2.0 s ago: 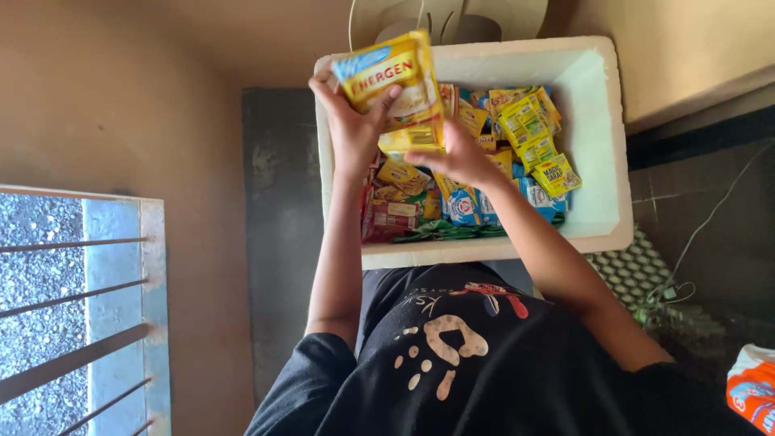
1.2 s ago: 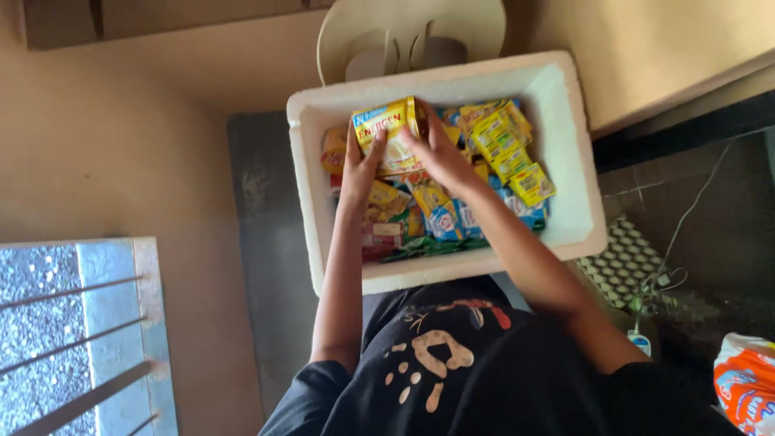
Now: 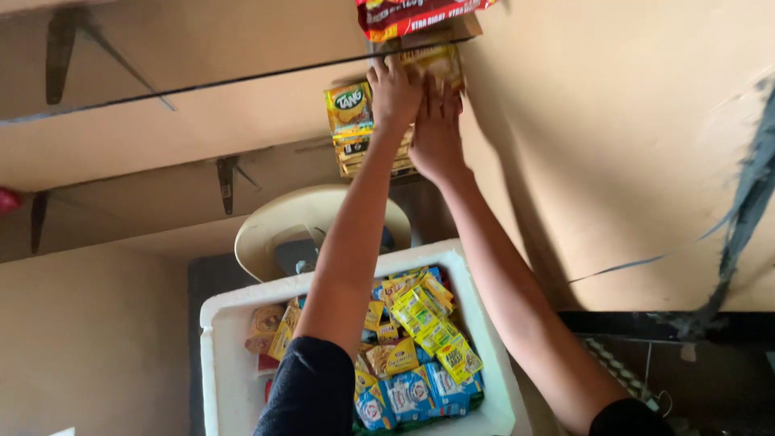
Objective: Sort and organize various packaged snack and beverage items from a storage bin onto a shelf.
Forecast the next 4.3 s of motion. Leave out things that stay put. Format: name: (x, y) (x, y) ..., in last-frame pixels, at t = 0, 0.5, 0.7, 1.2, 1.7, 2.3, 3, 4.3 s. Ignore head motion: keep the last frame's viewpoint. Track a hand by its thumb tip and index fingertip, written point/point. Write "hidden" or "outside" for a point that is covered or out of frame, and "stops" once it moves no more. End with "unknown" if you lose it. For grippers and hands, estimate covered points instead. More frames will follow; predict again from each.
yellow Magic Sarap sachet strip: (435, 329) (435, 329) (435, 329) (426, 300) (366, 323) (335, 388) stops
yellow Tang sachet strip: (414, 288) (414, 288) (414, 288) (414, 288) (414, 288) (449, 272) (384, 326) (286, 337)
left hand: (414, 71)/(389, 49) (404, 195)/(400, 160) (402, 289)/(402, 267) (407, 339)/(408, 328) (343, 349)/(340, 333) (430, 365)/(432, 352) (328, 331)/(370, 315) (260, 352)/(243, 324)
right hand: (418, 126)/(420, 80) (439, 204)/(427, 172) (447, 277)/(438, 259) (426, 326)/(443, 290) (390, 335)/(390, 298) (438, 290)/(485, 262) (389, 333)/(406, 298) (358, 356)/(357, 337)

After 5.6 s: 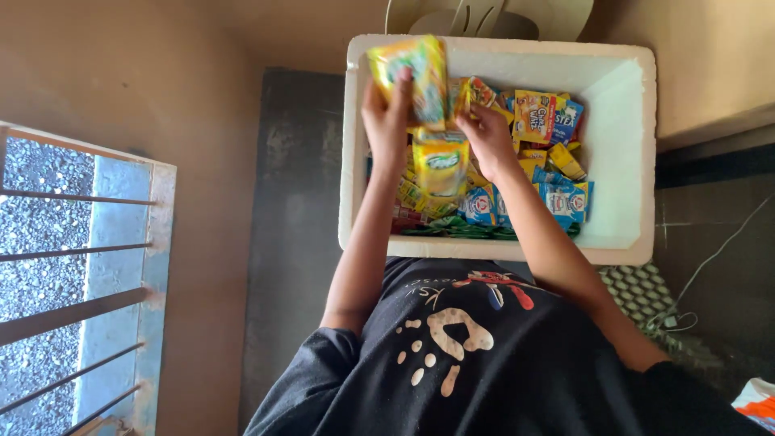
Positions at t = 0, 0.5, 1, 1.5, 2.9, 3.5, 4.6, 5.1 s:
yellow Tang sachet strip: (421, 103) (416, 106) (419, 101) (432, 103) outside outside hidden hidden
Cheez Whiz twin pack: (534, 117) (534, 117) (534, 117) (534, 117) (534, 117) (534, 117) (556, 84) (499, 111)
left hand: (405, 74)/(404, 75) (400, 86)/(399, 85) (394, 90)/(403, 86) (401, 99)/(432, 102) outside outside (448, 141)/(451, 132) (452, 144)/(456, 137)
right hand: (453, 123)/(453, 123) (451, 111)/(444, 96) (454, 122)/(450, 116) (426, 159)/(461, 48) outside outside (516, 137)/(522, 99) (500, 142)/(487, 123)

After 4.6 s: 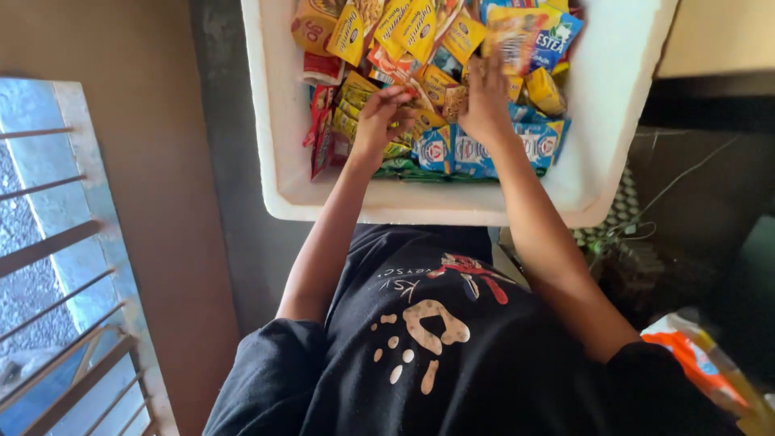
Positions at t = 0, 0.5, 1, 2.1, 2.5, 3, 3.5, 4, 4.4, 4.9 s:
Cheez Whiz twin pack: (513, 40) (440, 83) (454, 80) (454, 80) (454, 80) (454, 80) (454, 80) (467, 79) (463, 79) (535, 84)
blue Nestea sachet: (553, 36) (553, 36) (553, 36) (499, 1) outside outside outside hidden hidden hidden
left hand: (392, 103)/(397, 90) (400, 104)/(405, 93) (443, 97)/(446, 84) (483, 11)/(481, 14) outside outside outside (424, 150)/(435, 130) (422, 149)/(429, 129) (418, 137)/(421, 124)
right hand: (470, 98)/(477, 52) (449, 108)/(433, 87) (487, 90)/(483, 63) (500, 94)/(492, 58) outside outside outside (466, 123)/(464, 106) (468, 91)/(490, 56) (556, 58)/(564, 47)

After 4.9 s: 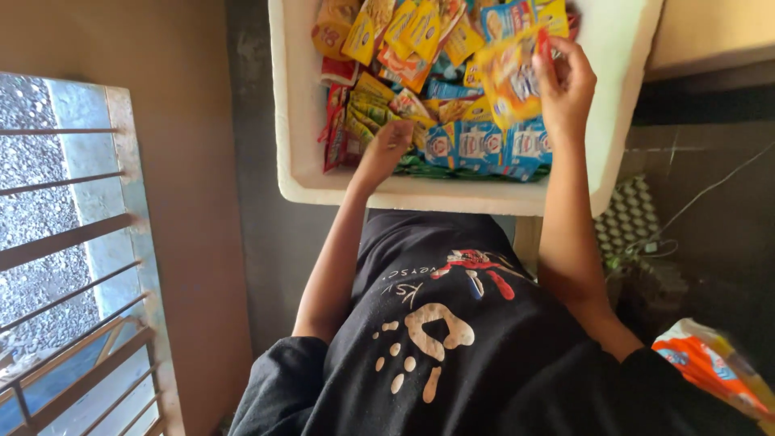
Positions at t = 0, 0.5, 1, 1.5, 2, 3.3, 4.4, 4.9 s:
Cheez Whiz twin pack: (515, 78) (497, 74) outside outside hidden hidden hidden hidden
yellow pasta sauce pouches: (464, 110) (464, 110) (464, 110) (464, 110) (464, 110) (501, 45) (510, 43) (510, 43)
yellow and red sauce pouch: (412, 108) (412, 108) (412, 108) (412, 108) (412, 108) (412, 108) (405, 98) (436, 62)
left hand: (409, 137)/(412, 124) (472, 82)/(467, 68) outside outside outside (427, 139)/(427, 120) (398, 139)/(396, 133) (425, 87)/(421, 79)
right hand: (539, 56)/(547, 46) (513, 61)/(522, 37) outside outside outside (517, 34)/(519, 34) (424, 94)/(427, 91) (459, 72)/(459, 54)

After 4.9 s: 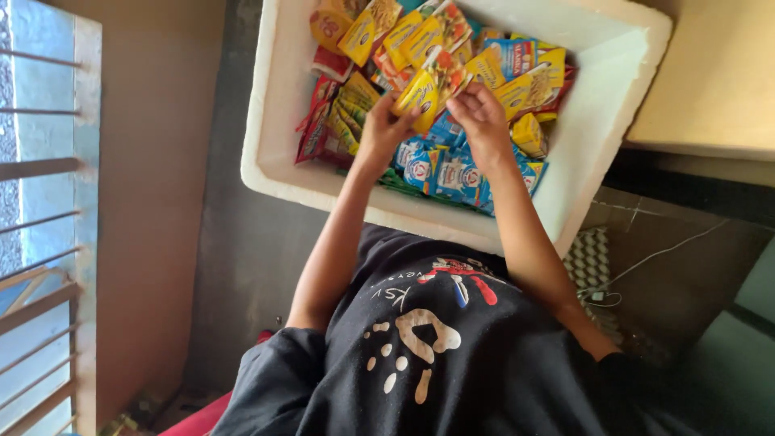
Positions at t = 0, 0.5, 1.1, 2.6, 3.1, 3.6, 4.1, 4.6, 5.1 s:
yellow and red sauce pouch: (430, 88) (429, 105) hidden hidden hidden hidden hidden hidden hidden
red Crispy Fry packet: (315, 119) (315, 119) (302, 95) (462, 92) (462, 92) (462, 92) hidden hidden hidden
red Crispy Fry packet strip: hidden hidden hidden hidden hidden (351, 120) (403, 136) (481, 87) (492, 77)
blue Nestea sachet strip: hidden hidden hidden hidden hidden hidden hidden (359, 126) (400, 111)
left hand: (417, 108)/(415, 99) (419, 119)/(415, 101) (310, 110)/(297, 82) (305, 72)/(292, 46) (303, 60)/(289, 32) (331, 124)/(325, 77) (361, 136)/(377, 68) (447, 114)/(433, 56) (417, 143)/(414, 94)
right hand: (453, 103)/(456, 85) (444, 100)/(451, 82) (356, 119)/(342, 98) (347, 93)/(323, 65) (338, 83)/(313, 47) (331, 116)/(326, 100) (390, 124)/(385, 94) (473, 95)/(500, 36) (473, 123)/(502, 68)

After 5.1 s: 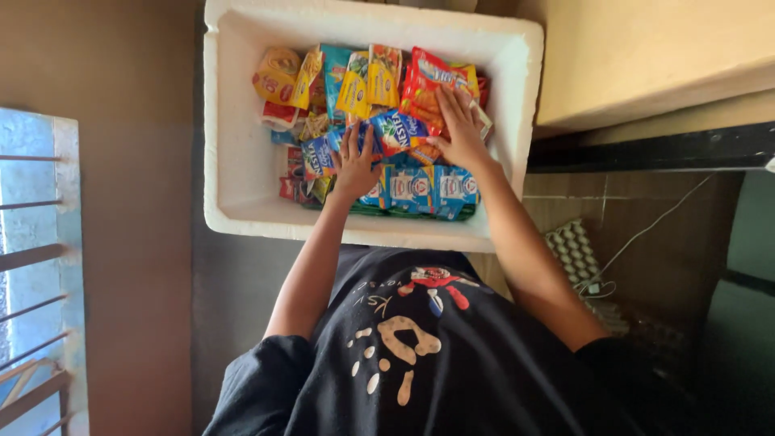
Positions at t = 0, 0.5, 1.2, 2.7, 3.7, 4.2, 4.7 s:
red Crispy Fry packet: hidden hidden (345, 107) (8, 88) outside outside outside
red Crispy Fry packet strip: (441, 97) (454, 78) stops
blue Nestea sachet strip: (361, 142) (363, 134) (383, 123) stops
left hand: (383, 168)/(370, 125) (427, 113)/(409, 94) (340, 119)/(333, 102) (48, 115)/(46, 85) outside outside outside
right hand: (428, 141)/(441, 88) (448, 161)/(446, 124) (434, 126)/(427, 116) (70, 77)/(82, 75) outside outside outside

